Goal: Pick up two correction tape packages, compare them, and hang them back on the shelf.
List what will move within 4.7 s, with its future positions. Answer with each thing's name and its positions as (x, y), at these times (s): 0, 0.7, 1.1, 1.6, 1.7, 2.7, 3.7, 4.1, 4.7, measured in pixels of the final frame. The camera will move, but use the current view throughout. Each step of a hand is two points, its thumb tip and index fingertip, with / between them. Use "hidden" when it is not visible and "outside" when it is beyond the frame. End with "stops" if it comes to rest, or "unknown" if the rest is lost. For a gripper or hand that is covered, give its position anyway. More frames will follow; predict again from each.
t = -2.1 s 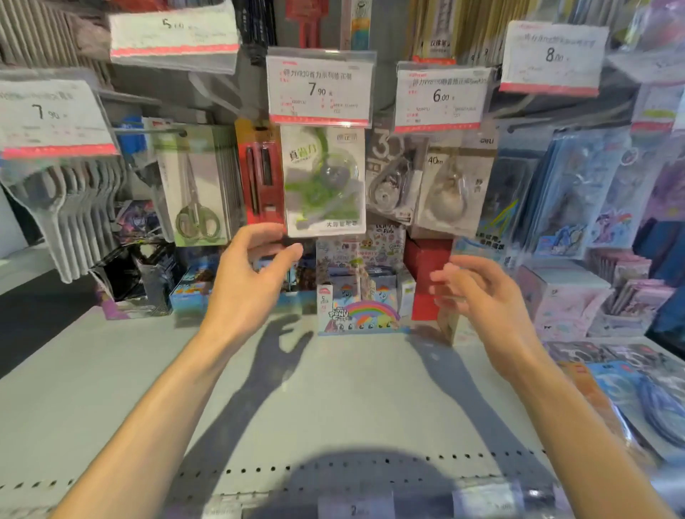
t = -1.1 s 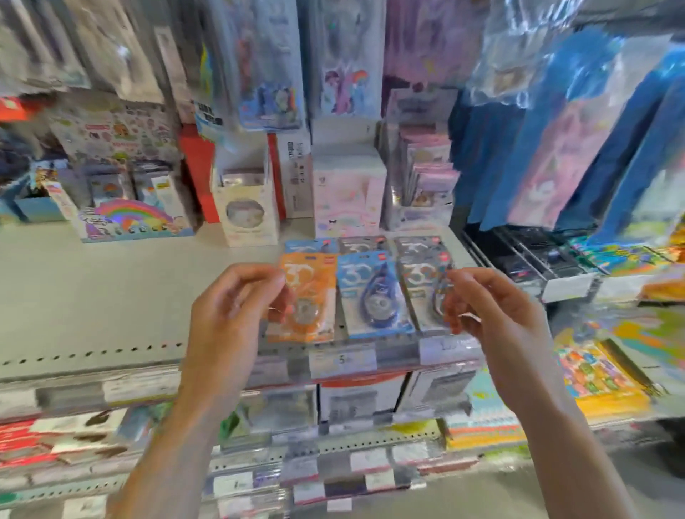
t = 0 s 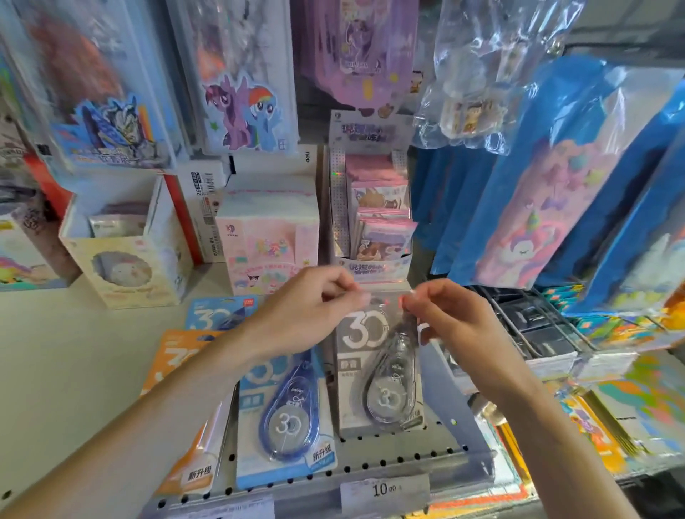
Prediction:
gray correction tape package: (379, 362) (328, 284) (336, 286) (360, 279) (359, 273) outside outside hidden hidden
gray correction tape package: (369, 321) (369, 321) (412, 335) (443, 319) (449, 309) outside outside hidden hidden
left hand: (369, 295)/(363, 304) (343, 286)/(322, 263) (351, 289)/(336, 267) (373, 277)/(366, 258) (376, 274)/(364, 254) unknown
right hand: (408, 299)/(407, 307) (380, 312)/(387, 285) (404, 333)/(410, 300) (437, 311)/(459, 291) (446, 307)/(461, 290) outside outside unknown

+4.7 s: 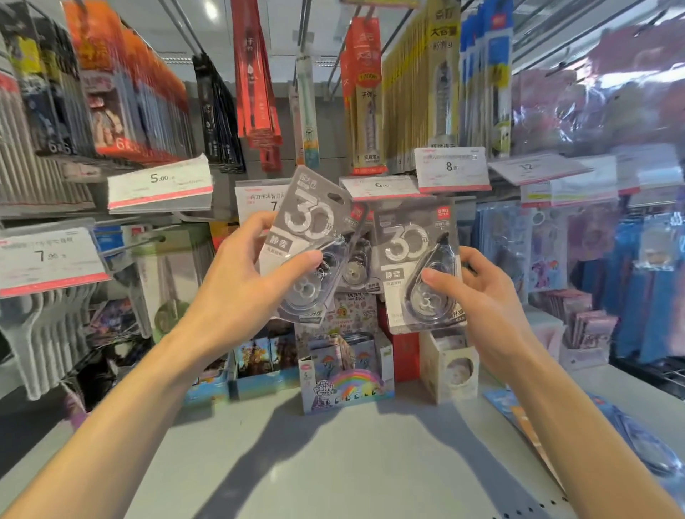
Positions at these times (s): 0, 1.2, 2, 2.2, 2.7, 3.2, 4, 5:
gray correction tape package: (308, 246) (300, 257) (394, 300) (404, 298) (391, 270) (378, 249) (358, 254) (351, 254)
gray correction tape package: (420, 264) (360, 255) (349, 237) (349, 237) hidden hidden hidden hidden
left hand: (317, 254)/(307, 222) (311, 266)/(294, 235) (359, 269)/(349, 244) (367, 261)/(350, 228) (365, 231)/(366, 213) (355, 223)/(359, 206) (287, 266)/(256, 248) (268, 304)/(249, 284)
right hand: (425, 275)/(431, 257) (376, 262)/(380, 259) (407, 313)/(412, 298) (419, 313)/(422, 299) (405, 278)/(410, 261) (388, 251)/(394, 237) (350, 261)/(377, 240) (374, 299)/(379, 288)

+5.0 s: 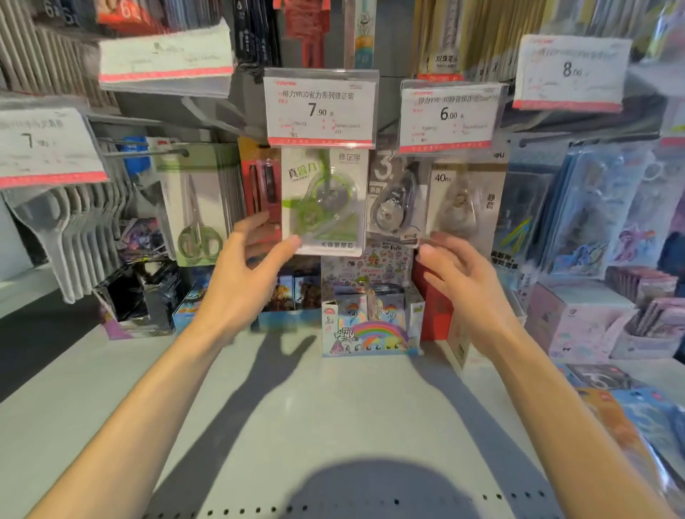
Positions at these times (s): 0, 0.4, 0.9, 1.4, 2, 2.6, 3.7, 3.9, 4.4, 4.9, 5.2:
blue correction tape package: (658, 426) (658, 426) (658, 426) (658, 426) (658, 426) outside outside outside outside outside outside
gray correction tape package: (601, 377) (601, 377) (601, 377) (601, 377) (601, 377) (601, 377) outside outside (680, 353) (586, 384) (477, 407)
left hand: (295, 239)/(276, 214) (302, 407)/(306, 408) (503, 450)/(535, 463) outside (635, 387)/(628, 394) (652, 336)/(663, 339) outside outside outside outside/(618, 390) (578, 471)/(507, 421)
right hand: (418, 250)/(423, 237) (502, 422)/(498, 432) outside outside (663, 393)/(652, 390) outside/(660, 369) outside outside outside outside (675, 466)/(631, 401)

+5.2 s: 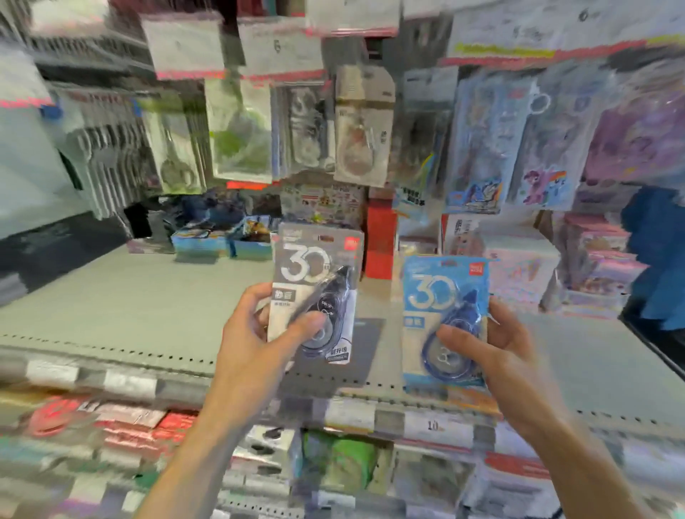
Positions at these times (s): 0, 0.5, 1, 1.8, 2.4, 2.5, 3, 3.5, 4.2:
blue correction tape package: (445, 323) (315, 225) (283, 169) (265, 110) (284, 113) (286, 114) (301, 130) (287, 114) (261, 84)
gray correction tape package: (315, 293) (224, 196) (173, 137) (98, 69) (127, 62) (132, 62) (154, 86) (203, 127) (292, 164)
left hand: (331, 322)/(299, 289) (245, 233)/(230, 205) (223, 182)/(210, 151) (182, 117)/(177, 79) (184, 106)/(171, 66) (188, 107)/(173, 68) (197, 125)/(187, 94) (253, 165)/(241, 138) (260, 117)/(260, 91)
right hand: (435, 343)/(445, 305) (327, 245)/(342, 219) (300, 184)/(321, 166) (292, 122)/(318, 97) (292, 114)/(321, 87) (296, 114)/(318, 91) (307, 122)/(335, 123) (282, 159)/(282, 164) (334, 175)/(349, 169)

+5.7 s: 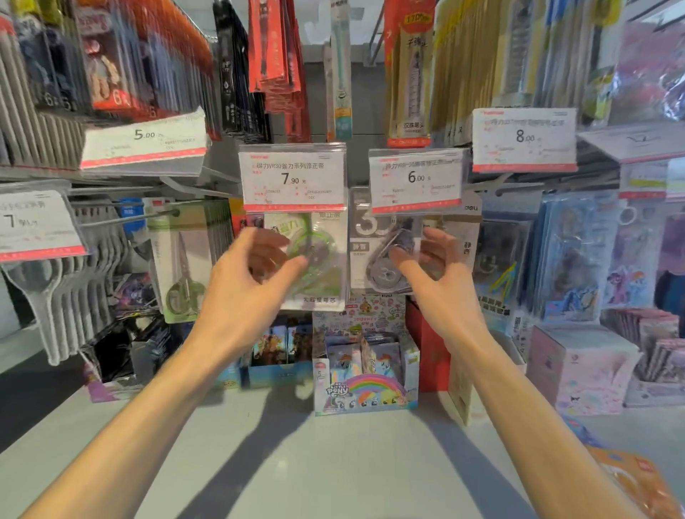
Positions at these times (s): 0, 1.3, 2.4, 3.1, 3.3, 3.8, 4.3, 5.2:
orange correction tape package: (637, 484) (637, 484) (637, 484) (665, 491) (669, 439) outside outside outside
blue correction tape package: (583, 432) (583, 432) (583, 432) (583, 432) (583, 432) (597, 462) (638, 441) (618, 446)
left hand: (304, 260)/(291, 246) (274, 373)/(273, 364) (634, 443)/(644, 441) (596, 431)/(581, 421) (596, 393)/(581, 386) (661, 473)/(582, 446) outside/(617, 413) (680, 469)/(598, 428)
right hand: (393, 250)/(419, 232) (455, 381)/(450, 378) outside (644, 437)/(650, 444) (662, 402)/(632, 411) (684, 433)/(667, 422) (680, 430)/(655, 427) outside

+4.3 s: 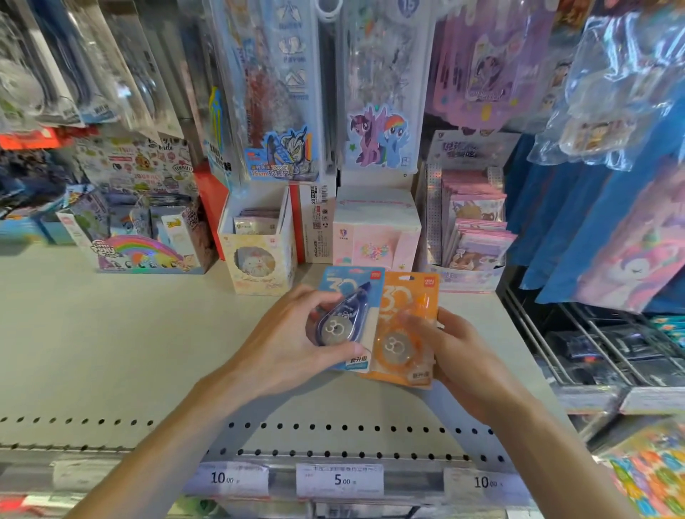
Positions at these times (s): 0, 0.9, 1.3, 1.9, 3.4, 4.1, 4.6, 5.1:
orange correction tape package: (401, 329) (374, 322) (174, 310) outside outside outside outside outside
blue correction tape package: (347, 319) (268, 328) outside outside hidden hidden hidden outside
left hand: (366, 350)/(347, 291) (293, 345)/(275, 301) (81, 311)/(96, 260) outside outside outside outside outside
right hand: (402, 313)/(395, 309) (371, 335)/(373, 312) (201, 330)/(230, 295) outside outside outside outside/(17, 68) outside

